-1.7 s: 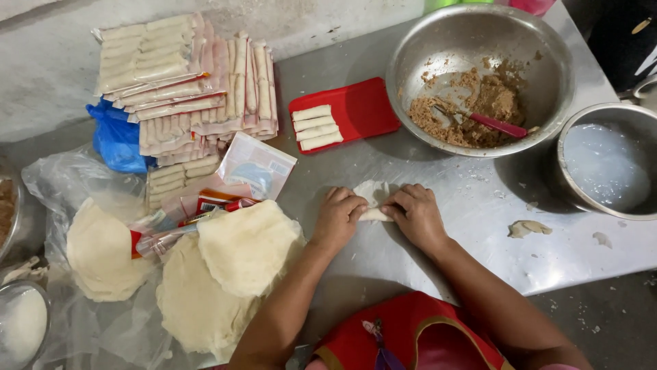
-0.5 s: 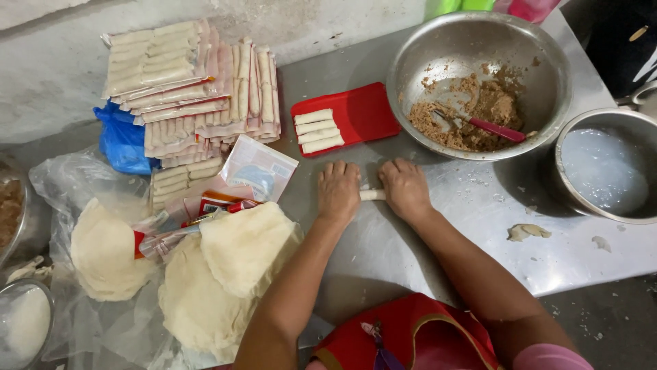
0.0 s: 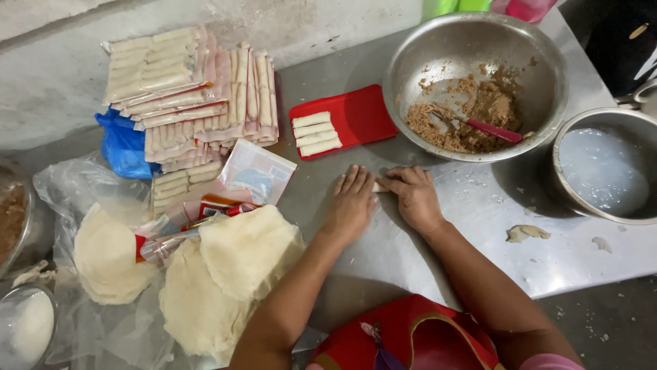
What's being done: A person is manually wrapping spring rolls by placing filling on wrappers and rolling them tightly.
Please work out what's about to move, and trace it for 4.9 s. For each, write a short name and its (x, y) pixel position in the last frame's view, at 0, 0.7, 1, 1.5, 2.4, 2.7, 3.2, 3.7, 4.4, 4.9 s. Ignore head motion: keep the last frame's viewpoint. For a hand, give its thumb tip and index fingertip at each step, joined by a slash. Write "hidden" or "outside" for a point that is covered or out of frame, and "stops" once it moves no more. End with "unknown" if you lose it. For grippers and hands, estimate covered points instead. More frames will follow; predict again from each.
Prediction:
rolled spring roll: (379, 186) (377, 189) (376, 181) (313, 108) (313, 115) stops
spring roll wrapper bunch: (247, 250) (247, 250) (247, 250) (247, 250) (247, 250) (239, 244) (332, 245) (374, 186) (369, 217) (362, 224)
left hand: (374, 195)/(372, 175) (371, 187)/(373, 179) (371, 180)/(373, 173) (305, 109)/(308, 103) (324, 114)/(307, 88) (307, 268)/(286, 214) (292, 226)/(298, 216) (331, 218)/(337, 200) (361, 241)/(351, 219) (359, 237)/(357, 231)
right hand: (394, 182)/(380, 184) (383, 191)/(378, 181) (382, 189)/(386, 170) (390, 177)/(394, 154) (393, 174)/(390, 164) (389, 178)/(385, 167) (348, 246)/(342, 209) (390, 212)/(388, 212) (362, 230)/(358, 232) (358, 232)/(364, 203)

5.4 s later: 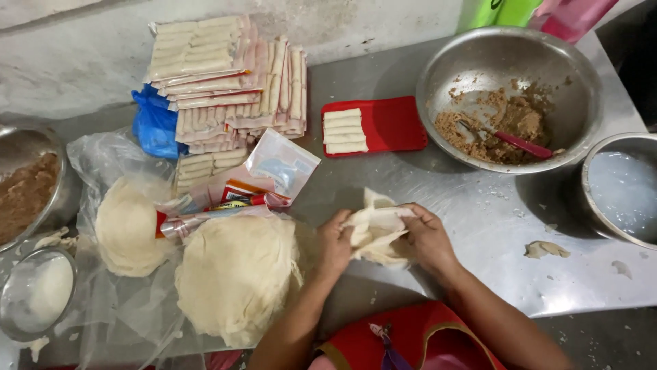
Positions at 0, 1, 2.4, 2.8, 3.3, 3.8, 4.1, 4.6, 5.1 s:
spring roll wrapper bunch: (378, 228) (367, 232) (386, 239) (385, 218) (456, 192) (377, 218) (384, 226) (392, 223) (433, 217)
thin round wrapper: hidden hidden hidden (354, 207) (297, 225) (255, 226) stops
left hand: (355, 224)/(357, 212) (344, 221)/(343, 212) (374, 213)/(378, 212) (366, 203)/(350, 196) (277, 200)/(282, 196) (364, 227)/(357, 207) (373, 234)/(370, 218) (368, 211)/(370, 210) (280, 231)/(283, 226)
right hand: (404, 216)/(393, 207) (382, 237)/(382, 228) (396, 233)/(399, 199) (401, 204)/(399, 196) (501, 172)/(494, 172) (374, 261)/(367, 234) (381, 231)/(381, 225) (422, 200)/(411, 201) (492, 191)/(478, 184)

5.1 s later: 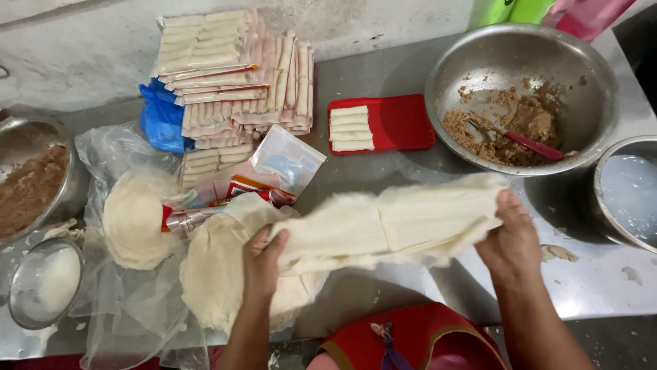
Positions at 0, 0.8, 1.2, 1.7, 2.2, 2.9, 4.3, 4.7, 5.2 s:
spring roll wrapper bunch: (439, 217) (386, 210) (386, 211) (393, 211) (384, 210) (386, 210) (370, 215) stops
thin round wrapper: (328, 232) (267, 230) stops
left hand: (284, 227)/(288, 222) (375, 225)/(371, 209) (376, 226)/(357, 197) (403, 249)/(377, 198) (363, 233)/(365, 223) (343, 229)/(339, 209) (347, 232)/(342, 211) (368, 243)/(359, 224) (364, 242)/(354, 226)
right hand: (501, 192)/(486, 185) (379, 228)/(374, 221) (384, 215)/(378, 213) (401, 201)/(401, 201) (387, 220)/(389, 206) (402, 244)/(404, 243) (386, 239)/(383, 231) (375, 234)/(372, 235) (383, 233)/(382, 224)

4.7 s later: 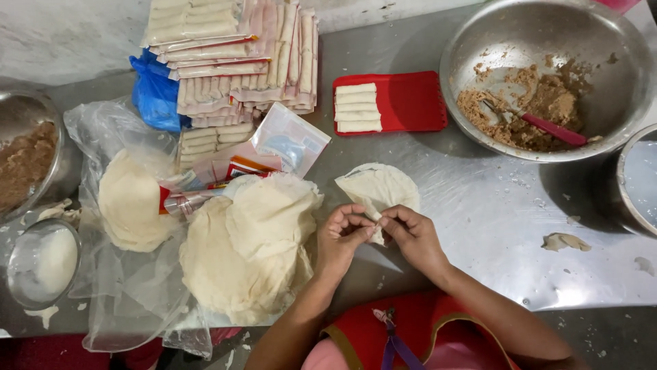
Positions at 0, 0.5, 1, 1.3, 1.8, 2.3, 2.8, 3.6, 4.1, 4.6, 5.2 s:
spring roll wrapper bunch: (378, 198) (380, 198) (384, 201) (387, 196) (381, 211) (390, 227) (414, 194) (401, 189) (405, 195) stops
thin round wrapper: hidden hidden hidden hidden hidden hidden (322, 203) (275, 207) stops
red-handled fork: (535, 121) (535, 121) (535, 121) (535, 121) (535, 121) (535, 121) (535, 121) (535, 121) (535, 121) (531, 118) (586, 99)
left hand: (374, 228)/(364, 209) (369, 227)/(359, 211) (363, 214)/(357, 196) (371, 221)/(376, 208) (334, 207)/(342, 202) (354, 196)/(361, 190) (281, 185)/(289, 179) (406, 234)/(403, 200) (385, 260)/(404, 235) (396, 251)/(407, 240) (466, 227)/(483, 199)
right hand: (381, 219)/(378, 220) (389, 218)/(388, 209) (412, 209)/(406, 202) (379, 240)/(388, 190) (401, 214)/(398, 195) (410, 210)/(410, 207) (462, 175)/(452, 184) (423, 217)/(425, 200) (459, 224)/(457, 205) (542, 120)/(548, 122) (624, 100)/(608, 113)

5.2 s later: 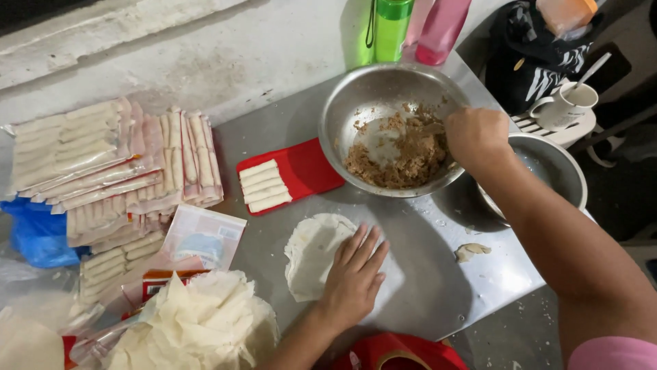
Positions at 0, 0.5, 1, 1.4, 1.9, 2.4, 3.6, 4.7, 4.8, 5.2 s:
red-handled fork: (440, 134) (431, 158) (358, 268) (360, 275) (356, 273) (366, 273) (420, 164) stops
left hand: (384, 274)/(388, 244) (395, 237)/(398, 201) (330, 310)/(329, 292) (327, 310)/(330, 300) (326, 308)/(329, 302) (324, 308)/(328, 304) (336, 279)/(336, 275) (304, 295)/(304, 287) (320, 292)/(324, 282) (327, 293)/(330, 272)
right hand: (464, 130)/(459, 140) (451, 167)/(449, 163) (382, 269)/(358, 263) (384, 278)/(367, 272) (381, 275)/(366, 272) (390, 279)/(373, 274) (348, 273)/(347, 271) (333, 289)/(328, 282) (333, 292)/(330, 283) (486, 223)/(502, 189)

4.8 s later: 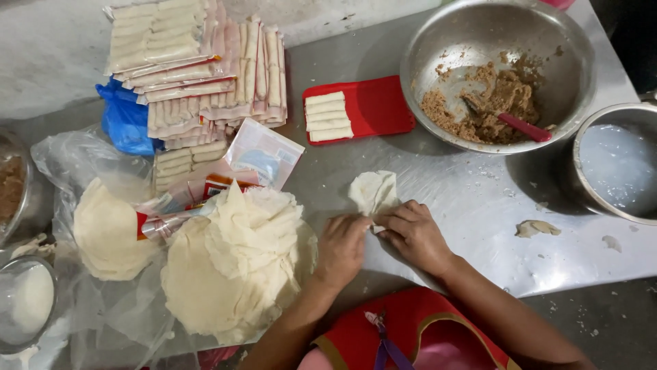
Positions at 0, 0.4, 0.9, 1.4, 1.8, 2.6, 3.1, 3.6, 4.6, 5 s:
spring roll wrapper bunch: (373, 201) (378, 201) (380, 202) (370, 199) (376, 202) (379, 197) (381, 198) (377, 192) (384, 173) (371, 179)
left hand: (365, 228)/(372, 219) (371, 230)/(378, 212) (375, 235)/(383, 221) (374, 234)/(382, 225) (371, 238)/(372, 199) (378, 213)/(381, 209) (372, 197)/(378, 197) (377, 198)/(377, 196) (373, 174)/(375, 155) (347, 112)/(331, 91)
right hand: (378, 231)/(377, 222) (562, 200)/(596, 166) (449, 209)/(456, 185) (367, 216)/(359, 189) (381, 237)/(378, 207) (385, 216)/(389, 210) (387, 191)/(392, 187) (381, 200)/(388, 195) (400, 168)/(388, 169) (383, 184)/(380, 176)

